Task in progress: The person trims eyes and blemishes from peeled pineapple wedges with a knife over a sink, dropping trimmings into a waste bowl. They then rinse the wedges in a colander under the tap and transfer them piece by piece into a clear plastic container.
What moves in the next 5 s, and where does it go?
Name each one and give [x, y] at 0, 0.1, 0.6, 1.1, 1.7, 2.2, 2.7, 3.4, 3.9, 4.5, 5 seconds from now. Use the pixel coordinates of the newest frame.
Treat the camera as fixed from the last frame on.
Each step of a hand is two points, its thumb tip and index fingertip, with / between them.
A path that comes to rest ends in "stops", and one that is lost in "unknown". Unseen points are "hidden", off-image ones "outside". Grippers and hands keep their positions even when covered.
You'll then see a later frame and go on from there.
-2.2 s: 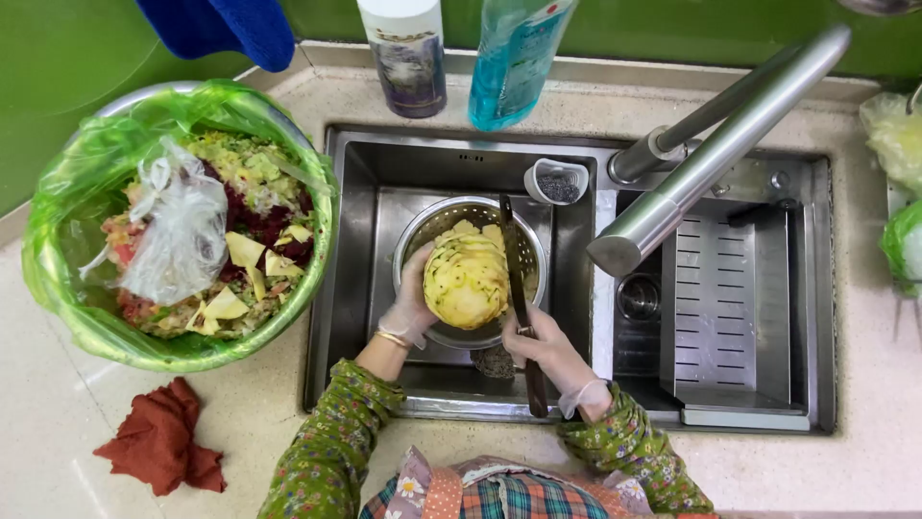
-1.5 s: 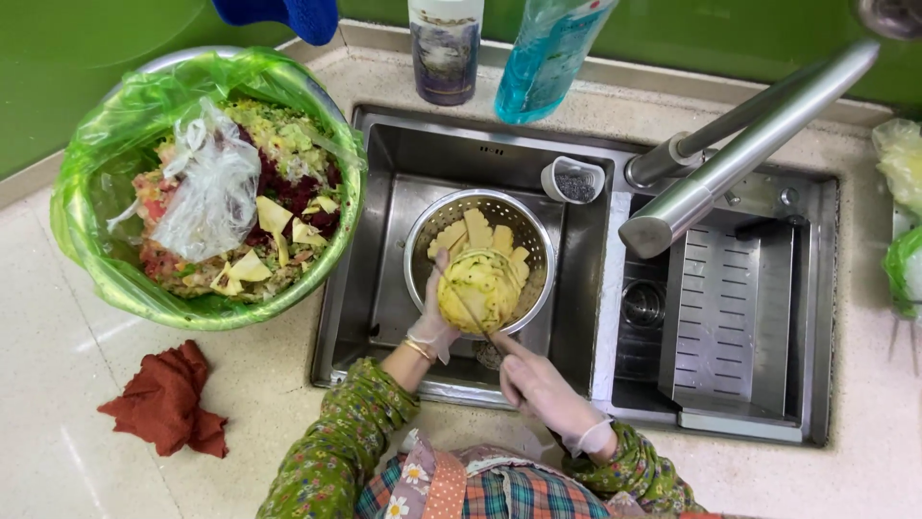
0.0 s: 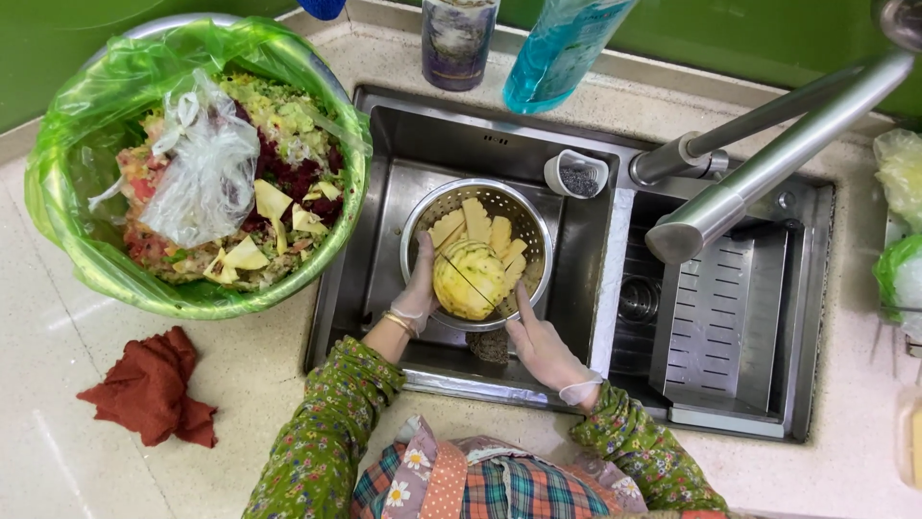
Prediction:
dark-bladed kitchen knife: [493, 306] [490, 297] [491, 282] [497, 279] [504, 310] [544, 301] [553, 296] [547, 294] [550, 277] [501, 322] [501, 298]
large peeled pineapple piece: [468, 281] [474, 274] [476, 276] [473, 270] [460, 307] [451, 264] [445, 252] [445, 252] [445, 252] hidden hidden
peeled pineapple section: hidden hidden hidden hidden [516, 273] [516, 273] [520, 289] [510, 297] [526, 275] [474, 249] [492, 263]
left hand: [422, 232]/[463, 235] [421, 224]/[434, 220] [434, 236]/[479, 249] [444, 237]/[474, 248] [453, 278]/[463, 279] [448, 258]/[448, 223] [496, 304]/[504, 276] [467, 311]/[488, 306] [479, 281]/[467, 248] [449, 229]/[459, 220] [458, 235]/[466, 228]
right hand: [509, 322]/[526, 279] [509, 316]/[527, 273] [500, 304]/[499, 284] [499, 299]/[496, 288] [512, 300]/[524, 329] [550, 281]/[526, 291] [559, 280]/[543, 307] [556, 277]/[539, 294] [564, 274]/[541, 310] [517, 356]/[515, 322] [516, 327]/[520, 293]

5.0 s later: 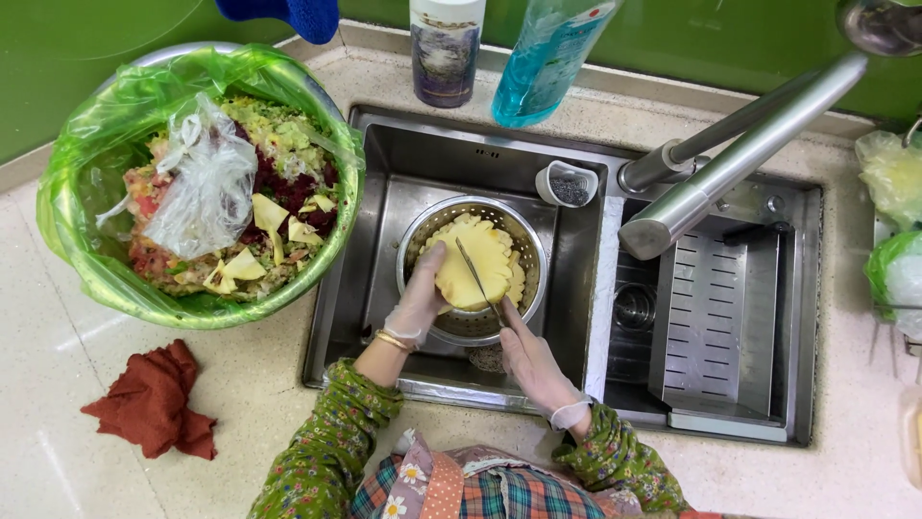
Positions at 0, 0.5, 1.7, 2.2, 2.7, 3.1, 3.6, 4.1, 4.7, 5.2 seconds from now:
dark-bladed kitchen knife: [490, 304] [464, 272] [482, 306] [472, 310] [481, 301] [441, 266] [274, 229] [471, 330] [472, 313] [485, 309]
peeled pineapple section: [473, 264] [470, 286] [460, 313] [462, 282] [441, 293] [423, 367] [400, 364] [422, 269] [465, 279] [464, 288]
left hand: [446, 245]/[455, 239] [445, 270]/[459, 269] [476, 292]/[464, 244] [479, 285]/[453, 235] [456, 268]/[434, 225] [471, 320]/[465, 267] [423, 277]/[455, 271] [418, 220]/[425, 219] [422, 239]/[444, 237] [441, 271]/[469, 285]
right hand: [504, 332]/[508, 299] [492, 310]/[498, 283] [496, 339]/[511, 283] [487, 346]/[508, 288] [495, 335]/[512, 276] [471, 305]/[462, 241] [285, 236]/[265, 210] [498, 368]/[502, 315] [488, 339]/[498, 294] [489, 315]/[504, 286]

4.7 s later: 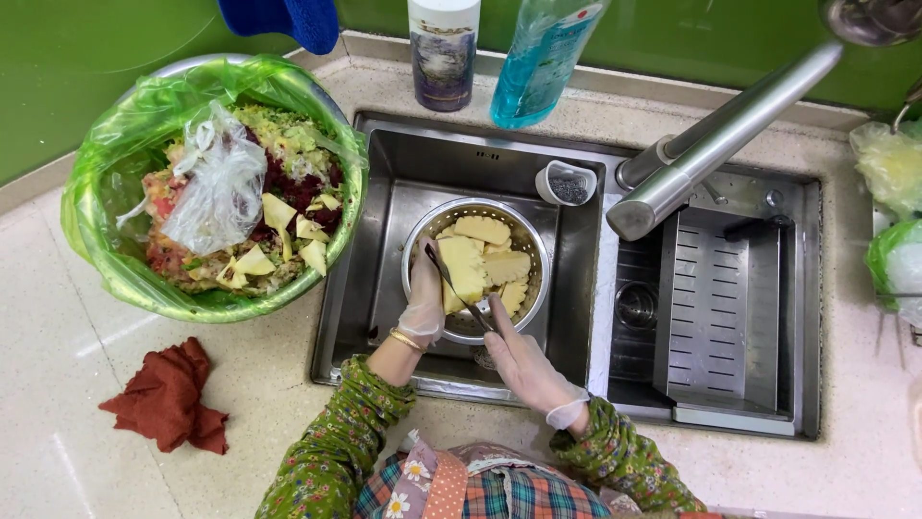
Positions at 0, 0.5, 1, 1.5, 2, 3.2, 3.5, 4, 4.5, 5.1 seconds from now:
dark-bladed kitchen knife: [473, 310] [486, 308] [548, 311] [554, 301] [552, 302] [544, 290] [546, 296] [546, 297] [547, 295] [534, 300]
peeled pineapple section: [461, 271] [464, 284] [492, 236] [478, 266] [462, 260] [462, 260] [462, 260] [462, 260] hidden hidden
peeled pineapple wedge: [506, 267] [506, 267] [498, 260] [490, 253] [484, 248] [578, 366] [501, 275] [469, 239] [456, 244] hidden
thick peeled pineapple wedge: hidden hidden hidden hidden hidden hidden hidden hidden [498, 282] [483, 255]
left hand: [424, 240]/[445, 239] [444, 273]/[471, 287] [487, 279]/[478, 257] [480, 274]/[478, 248] [474, 267]/[486, 240] [510, 440]/[587, 344] [487, 279]/[517, 262] [470, 255]/[467, 226] [478, 281]/[520, 241] [466, 228]/[488, 228]
right hand: [488, 335]/[498, 291] [490, 314]/[505, 286] [545, 299]/[535, 322] [560, 293]/[544, 308] [559, 291]/[541, 305] [550, 287]/[539, 307] [552, 291]/[541, 314] [553, 286]/[541, 307] [553, 284]/[540, 303] [544, 293]/[520, 286]

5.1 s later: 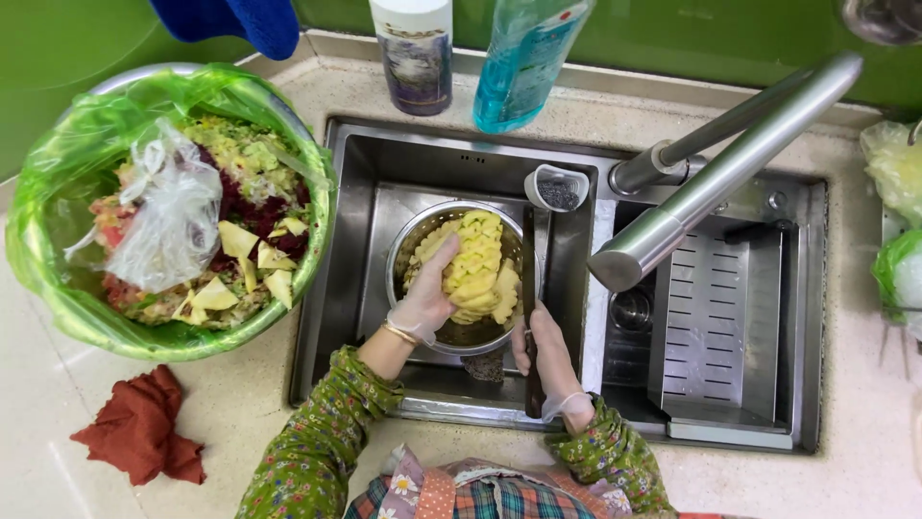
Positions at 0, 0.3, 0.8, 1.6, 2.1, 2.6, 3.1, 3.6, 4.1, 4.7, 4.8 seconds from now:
dark-bladed kitchen knife: [530, 310] [482, 311] [457, 334] [441, 261] [224, 276] [469, 334] [471, 315] [447, 259] [473, 294] [483, 290] [484, 290]
thick peeled pineapple wedge: [474, 262] [464, 279] [416, 240] [432, 267] [436, 259] [440, 249] [456, 256] [459, 276] [464, 280] [474, 275] [477, 276]
left hand: [455, 235]/[479, 232] [435, 248]/[460, 242] [396, 242]/[419, 227] [418, 260]/[437, 239] [396, 268]/[423, 243] [401, 229]/[410, 204] [419, 235]/[427, 216] [420, 231]/[466, 248] [437, 249]/[466, 258] [469, 248]/[479, 265] [472, 253]/[483, 265]
right hand: [540, 304]/[515, 294] [492, 325]/[481, 282] [467, 370]/[490, 313] [463, 304]/[482, 251] [233, 274]/[222, 232] [493, 378]/[500, 320] [487, 349]/[501, 297] [481, 315]/[496, 278] [485, 311]/[487, 293] [488, 303]/[478, 306] [489, 303]/[483, 294]

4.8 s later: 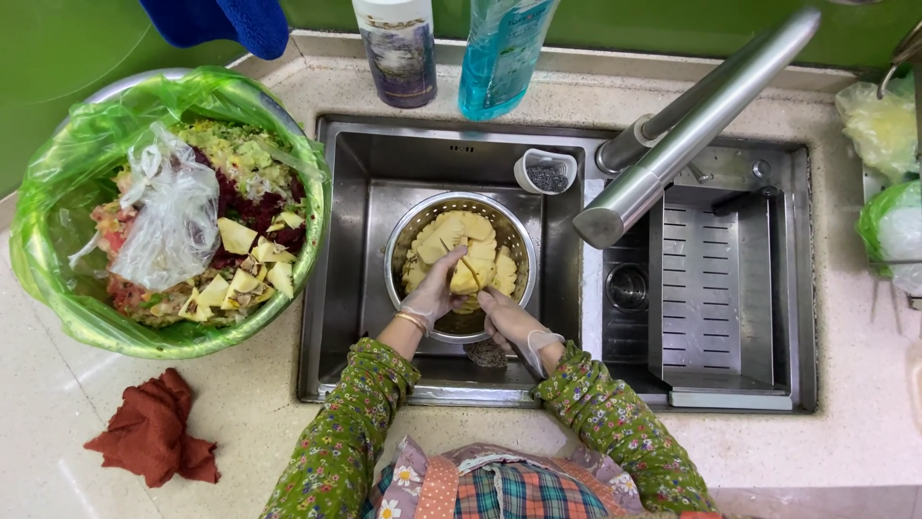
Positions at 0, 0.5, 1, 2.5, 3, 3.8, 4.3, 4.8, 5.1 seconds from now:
dark-bladed kitchen knife: [477, 283] [494, 300] [517, 302] [462, 307] [448, 289] [445, 292] [431, 268] [470, 298] [497, 295]
large peeled pineapple piece: hidden hidden hidden [427, 250] [431, 264] [433, 278] [439, 288] [437, 297] [422, 296]
thick peeled pineapple wedge: [470, 270] [454, 280] [446, 250] hidden hidden hidden hidden hidden hidden
left hand: [463, 246]/[474, 258] [460, 258]/[467, 280] [434, 286]/[406, 257] [400, 230]/[413, 224] [404, 247]/[414, 243] [411, 260]/[423, 261] [423, 267]/[439, 268] [428, 274]/[440, 280] [423, 263]/[444, 270]
right hand: [481, 294]/[477, 287] [494, 283]/[487, 300] [520, 284]/[501, 294] [485, 342]/[484, 303] [471, 320]/[473, 290] [467, 313]/[471, 289] [467, 306]/[472, 276] [474, 293]/[466, 309] [500, 279]/[474, 288]

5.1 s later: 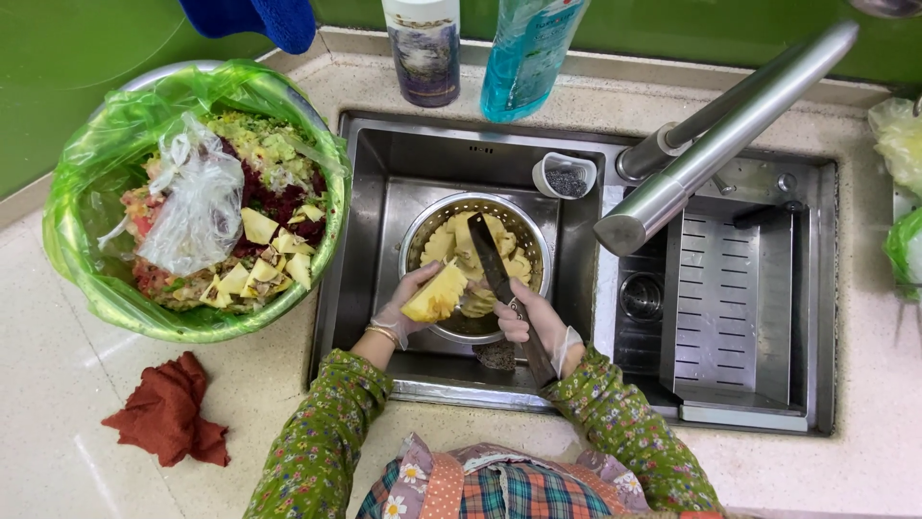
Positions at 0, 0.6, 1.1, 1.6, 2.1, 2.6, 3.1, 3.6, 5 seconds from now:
dark-bladed kitchen knife: [509, 296] [474, 314] [469, 287] [357, 236] [414, 243] [515, 333] [488, 321] [521, 307] [465, 318]
large peeled pineapple piece: [434, 294] [441, 264] [444, 279] [452, 318] [418, 271] [430, 266] [430, 255] [657, 478] [453, 266]
left hand: [436, 261]/[456, 269] [473, 281]/[444, 235] [465, 281]/[444, 246] [434, 259]/[446, 248] [385, 242]/[419, 235] [423, 229]/[465, 234] [420, 234]/[431, 207] [598, 497]/[646, 450] [433, 237]/[452, 221]
right hand: [512, 280]/[485, 288] [491, 352]/[508, 296] [480, 320]/[502, 265] [368, 263]/[348, 205] [419, 279]/[405, 229] [520, 347]/[502, 318] [516, 363]/[501, 324] [531, 328]/[506, 310] [489, 354]/[500, 290]

